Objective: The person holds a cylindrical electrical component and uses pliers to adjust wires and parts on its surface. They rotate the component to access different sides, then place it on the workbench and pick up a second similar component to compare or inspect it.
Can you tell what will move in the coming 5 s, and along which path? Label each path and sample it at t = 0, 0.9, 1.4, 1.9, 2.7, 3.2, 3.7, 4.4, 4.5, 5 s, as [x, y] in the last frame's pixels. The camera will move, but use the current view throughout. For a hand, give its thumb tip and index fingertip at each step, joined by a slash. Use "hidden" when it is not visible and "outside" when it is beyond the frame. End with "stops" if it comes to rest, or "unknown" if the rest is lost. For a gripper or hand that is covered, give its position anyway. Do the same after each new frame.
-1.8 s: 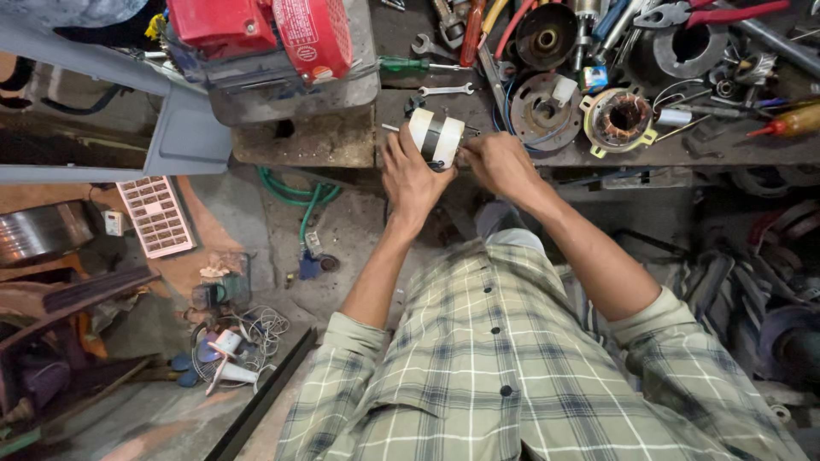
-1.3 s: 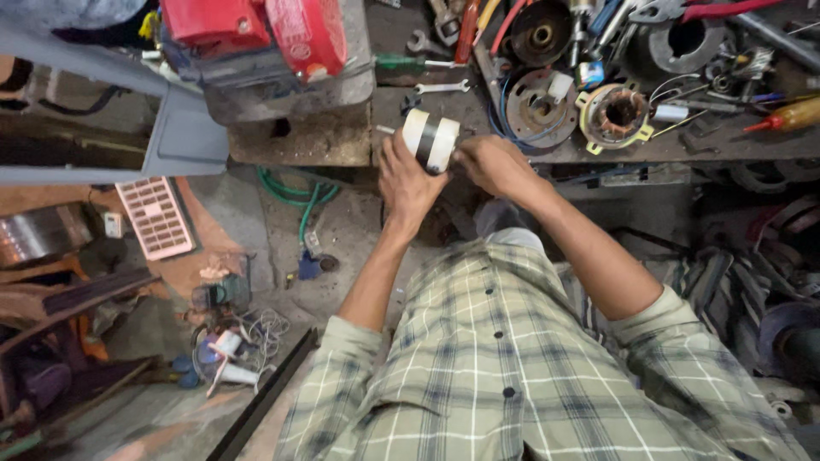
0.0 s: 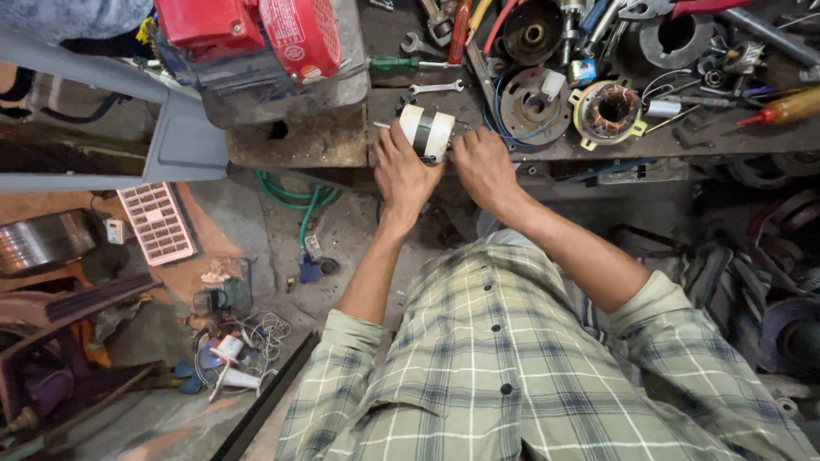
left hand: [442, 157]/[395, 120] [448, 141]/[407, 113] [444, 167]/[400, 117] [448, 146]/[404, 110] [447, 155]/[401, 111] [448, 151]/[401, 111] [446, 144]/[401, 109] [450, 146]/[402, 108] [451, 148]/[403, 110] [448, 141]/[407, 108]
right hand: [462, 159]/[462, 148] [477, 148]/[477, 135] [458, 149]/[459, 168] [469, 151]/[472, 142] [461, 142]/[466, 131] [462, 142]/[466, 130] [470, 144]/[469, 134] [474, 129]/[472, 121] [472, 130]/[471, 121] [475, 135]/[478, 134]

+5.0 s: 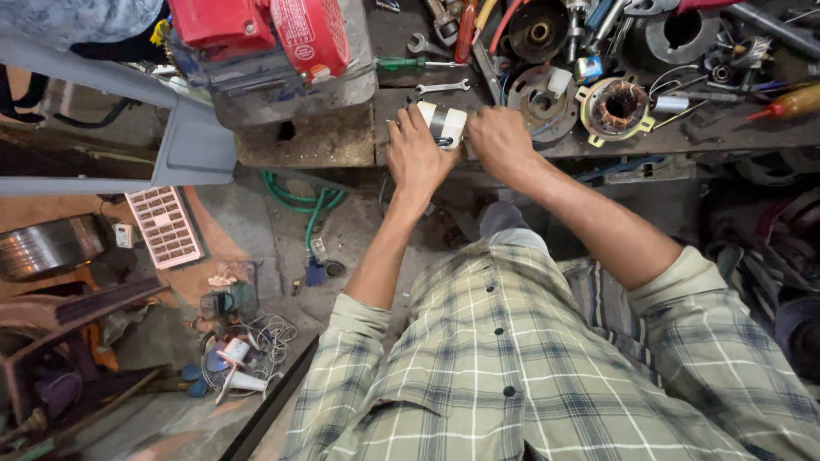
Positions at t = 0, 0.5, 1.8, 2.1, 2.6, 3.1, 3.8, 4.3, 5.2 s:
cream cylindrical motor with black band: [441, 124] [441, 127] [440, 126] [438, 129] [440, 127] [438, 128] [437, 129] [436, 129] [422, 140]
left hand: [454, 141]/[413, 108] [459, 149]/[411, 110] [456, 143]/[411, 110] [457, 154]/[409, 113] [459, 149]/[411, 111] [454, 146]/[408, 112] [455, 150]/[406, 110] [456, 150]/[405, 113] [439, 158]/[397, 122]
right hand: [481, 135]/[483, 134] [478, 136]/[487, 130] [481, 130]/[481, 123] [469, 140]/[481, 144] [476, 142]/[484, 135] [470, 132]/[472, 121] [472, 140]/[480, 127] [475, 139]/[479, 130] [480, 147]/[486, 141]

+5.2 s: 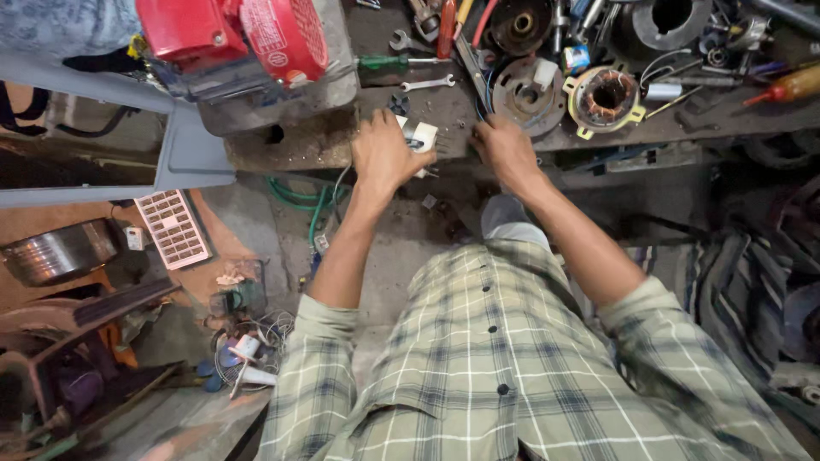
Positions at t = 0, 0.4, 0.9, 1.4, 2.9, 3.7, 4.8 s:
cream cylindrical motor with black band: [414, 136] [415, 134] [414, 134] [418, 130] [408, 128] [425, 116] [418, 124]
left hand: [432, 153]/[389, 118] [428, 124]/[386, 101] [420, 133]/[389, 116] [420, 122]/[395, 108] [427, 153]/[372, 115] [450, 136]/[396, 101] [438, 146]/[386, 112]
right hand: [474, 141]/[480, 134] [468, 135]/[472, 130] [444, 157]/[436, 145] [442, 147]/[446, 137] [433, 77]/[429, 75] [452, 64]/[451, 63] [453, 71]/[441, 67]

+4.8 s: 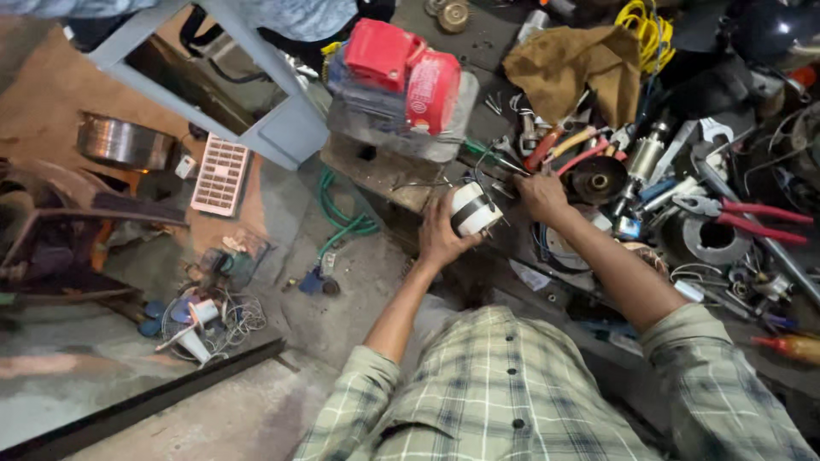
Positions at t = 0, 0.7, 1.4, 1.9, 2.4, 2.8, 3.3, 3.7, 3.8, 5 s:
cream cylindrical motor with black band: [473, 210] [463, 212] [465, 212] [479, 204] [479, 204] [485, 202] [485, 201] [490, 196] [490, 197] [485, 209]
small silver open-ended wrench: hidden [504, 224] [500, 226] [494, 249] [510, 228] [512, 217] [511, 213] hidden hidden [578, 217]
left hand: [479, 236]/[454, 187] [467, 240]/[445, 187] [471, 238]/[446, 187] [487, 231]/[465, 178] [483, 238]/[452, 188] [486, 237]/[460, 182] [487, 236]/[460, 182] [493, 226]/[467, 172] [495, 225]/[468, 173] [494, 235]/[461, 190]
right hand: [521, 187]/[514, 180] [524, 231]/[516, 222] [515, 234]/[509, 221] [482, 264]/[482, 255] [531, 233]/[529, 231] [530, 211]/[532, 212] [520, 205]/[519, 205] [509, 240]/[503, 224] [507, 254]/[501, 235] [503, 234]/[513, 225]

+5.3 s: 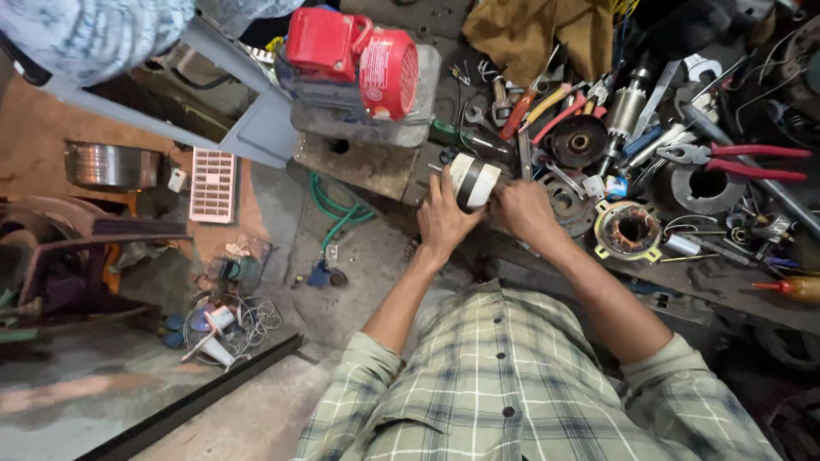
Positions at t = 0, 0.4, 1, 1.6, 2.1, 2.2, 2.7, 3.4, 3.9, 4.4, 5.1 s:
right hand: [493, 204]/[499, 196] [495, 196]/[505, 188] [491, 193]/[498, 188] [494, 192]/[505, 182] [496, 204]/[501, 189] [496, 199]/[503, 186] [490, 197]/[500, 177] [499, 202]/[507, 192] [494, 199]/[500, 193] [501, 202]/[505, 191] [504, 193]/[509, 182]

